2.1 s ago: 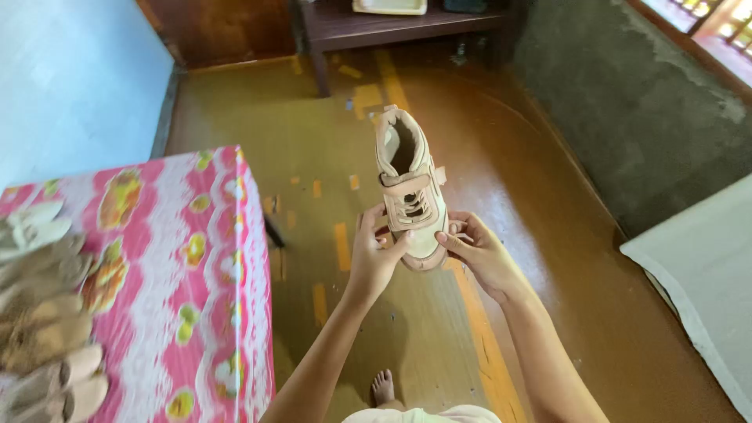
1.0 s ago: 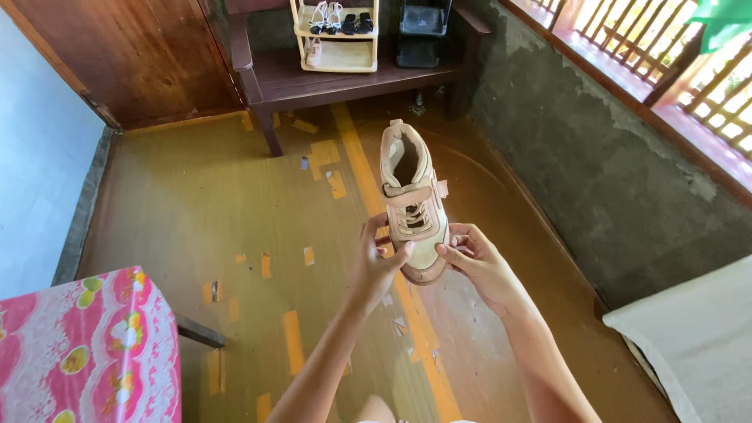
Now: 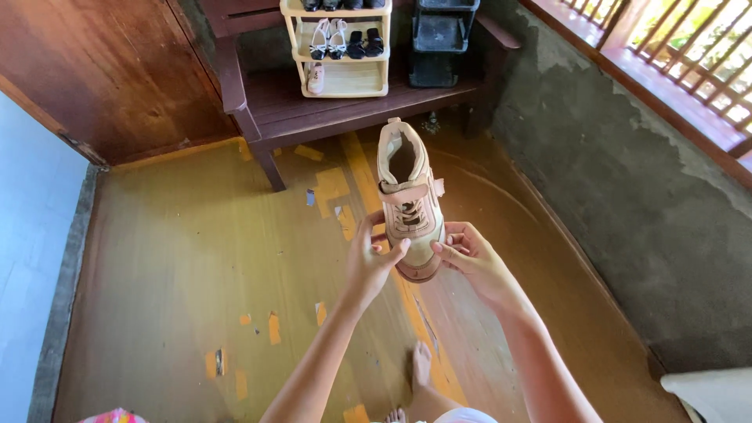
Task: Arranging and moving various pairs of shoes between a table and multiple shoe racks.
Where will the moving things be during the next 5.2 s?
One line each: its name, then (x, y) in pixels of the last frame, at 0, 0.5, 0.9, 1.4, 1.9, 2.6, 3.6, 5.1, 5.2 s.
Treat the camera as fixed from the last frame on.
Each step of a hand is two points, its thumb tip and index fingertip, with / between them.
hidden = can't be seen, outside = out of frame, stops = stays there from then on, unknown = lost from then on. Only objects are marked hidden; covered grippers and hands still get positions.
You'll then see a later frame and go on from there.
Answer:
cream and pink strap sneaker: (409, 202) outside outside outside outside outside outside (313, 34) (313, 33)
left hand: (407, 242)/(390, 213) (406, 140)/(386, 124) (380, 93)/(363, 79) (352, 45)/(341, 35) (357, 19)/(345, 11) (321, 24)/(311, 19) (327, 74)/(319, 69) (328, 94)/(311, 85) (327, 97)/(311, 88)
right hand: (438, 244)/(435, 230) (428, 138)/(427, 135) (399, 88)/(399, 89) (369, 45)/(371, 46) (373, 16)/(373, 20) (333, 19)/(336, 23) (337, 72)/(341, 75) (343, 93)/(350, 90) (343, 91)/(350, 89)

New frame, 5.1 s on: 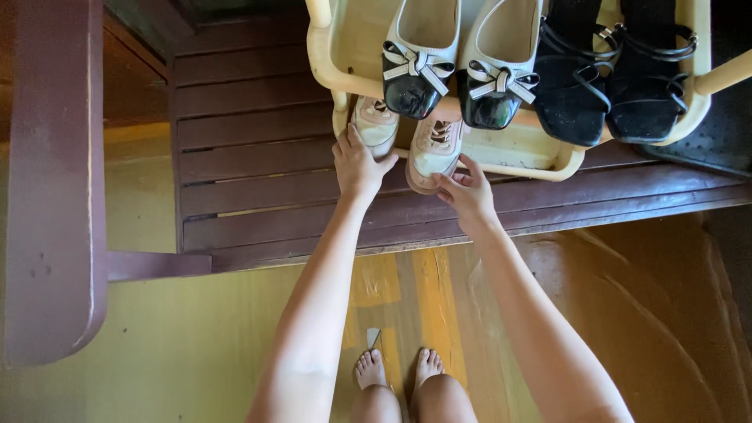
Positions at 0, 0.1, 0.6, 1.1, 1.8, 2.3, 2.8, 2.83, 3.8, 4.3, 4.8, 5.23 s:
cream and pink strap sneaker: (434, 150) (433, 149) (414, 142) (449, 225) (449, 225) (449, 225) (449, 225) (449, 225) (449, 225) hidden hidden hidden
cream and pink strap sneaker: (375, 126) (375, 127) (374, 129) (368, 155) (368, 155) (368, 155) (368, 155) (368, 155) (368, 155) hidden hidden hidden
left hand: (393, 158)/(349, 123) (388, 160)/(348, 125) (387, 159)/(352, 125) (386, 159)/(337, 122) (383, 205)/(403, 171) unknown
right hand: (437, 177)/(455, 154) (437, 171)/(454, 150) (433, 157)/(447, 134) (444, 164)/(449, 140) (638, 239)/(597, 218) unknown

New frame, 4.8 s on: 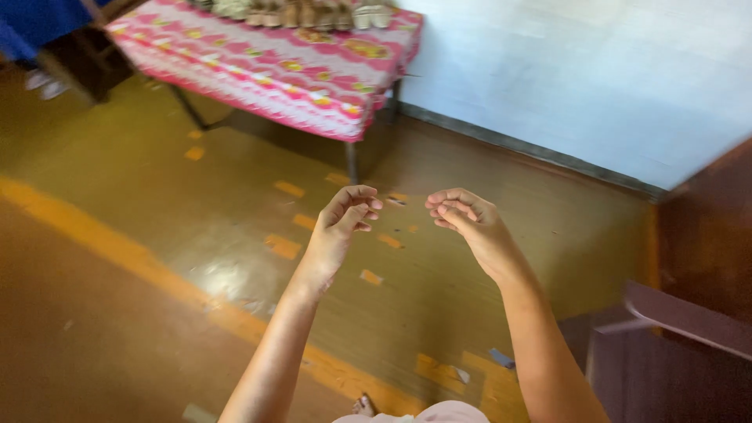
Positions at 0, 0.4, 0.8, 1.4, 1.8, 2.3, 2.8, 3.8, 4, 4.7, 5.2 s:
left hand: (362, 206)/(375, 194) (233, 196)/(246, 182) (155, 149)/(166, 136) (16, 107)/(26, 96) outside outside outside outside outside outside outside
right hand: (443, 207)/(432, 203) (314, 177)/(305, 176) (236, 125)/(228, 127) (92, 78)/(90, 83) (22, 56)/(20, 61) outside outside outside outside outside outside

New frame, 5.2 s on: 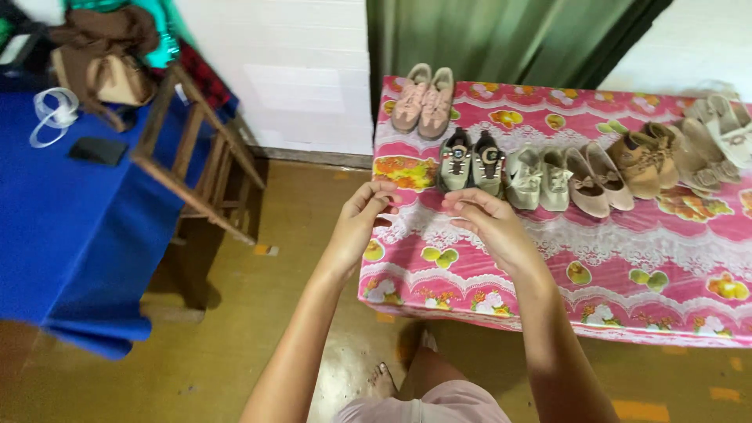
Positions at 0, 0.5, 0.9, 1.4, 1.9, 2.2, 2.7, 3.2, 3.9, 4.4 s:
pink lace-up sneaker with brown toe: (436, 103) (436, 103) (436, 103) (436, 103) (441, 106) (441, 108) (445, 98) (467, 79) (523, 115) (594, 226)
left hand: (384, 195)/(395, 190) (412, 137)/(423, 133) (426, 122)/(431, 122) (434, 131)/(433, 134) (439, 129)/(423, 123) (437, 135)/(424, 125) (436, 112)/(428, 110) (446, 95)/(445, 89) (480, 133)/(493, 116) (535, 223)/(561, 205)
right hand: (460, 206)/(449, 198) (475, 147)/(466, 145) (476, 116)/(467, 115) (450, 133)/(448, 133) (444, 120)/(446, 120) (449, 119)/(445, 130) (456, 111)/(450, 119) (482, 101)/(482, 104) (531, 150)/(532, 147) (586, 268)/(590, 257)

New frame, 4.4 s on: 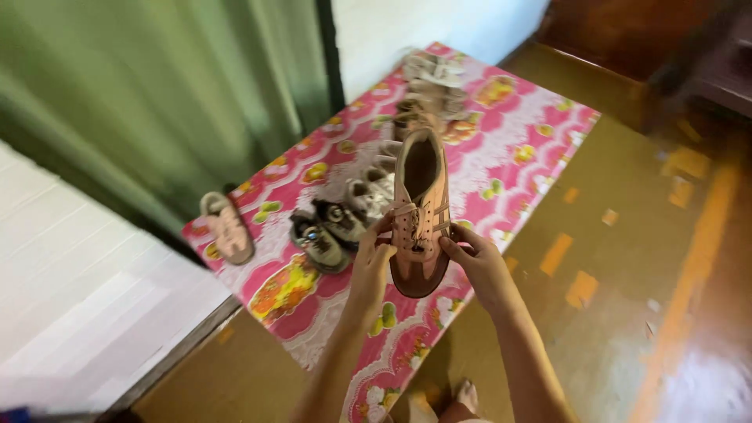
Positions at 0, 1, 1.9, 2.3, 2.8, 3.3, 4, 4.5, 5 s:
pink lace-up sneaker with brown toe: (419, 215) outside outside outside outside outside outside outside outside
left hand: (390, 247)/(391, 216) outside outside outside outside outside outside outside outside
right hand: (442, 240)/(438, 227) outside outside outside outside outside outside outside outside

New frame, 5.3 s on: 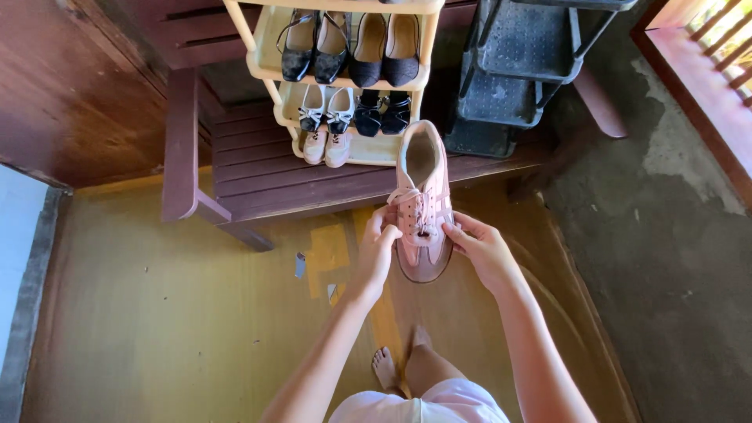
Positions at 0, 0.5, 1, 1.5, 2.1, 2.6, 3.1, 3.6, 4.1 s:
pink lace-up sneaker with brown toe: (422, 202) (417, 172) (402, 192) (395, 182) (389, 167) (389, 162) (387, 154) (395, 159) (395, 159)
left hand: (397, 229)/(400, 207) (396, 182)/(396, 169) (388, 193)/(388, 187) (383, 188)/(384, 182) (378, 161)/(375, 155) (381, 175)/(376, 169) (381, 159)/(376, 155) (376, 160)/(377, 159) (349, 82)/(357, 78)
right hand: (448, 225)/(440, 213) (436, 181)/(431, 176) (415, 192)/(412, 192) (406, 185)/(405, 186) (398, 161)/(399, 162) (399, 175)/(400, 173) (396, 159)/(395, 156) (414, 162)/(410, 161) (416, 88)/(404, 91)

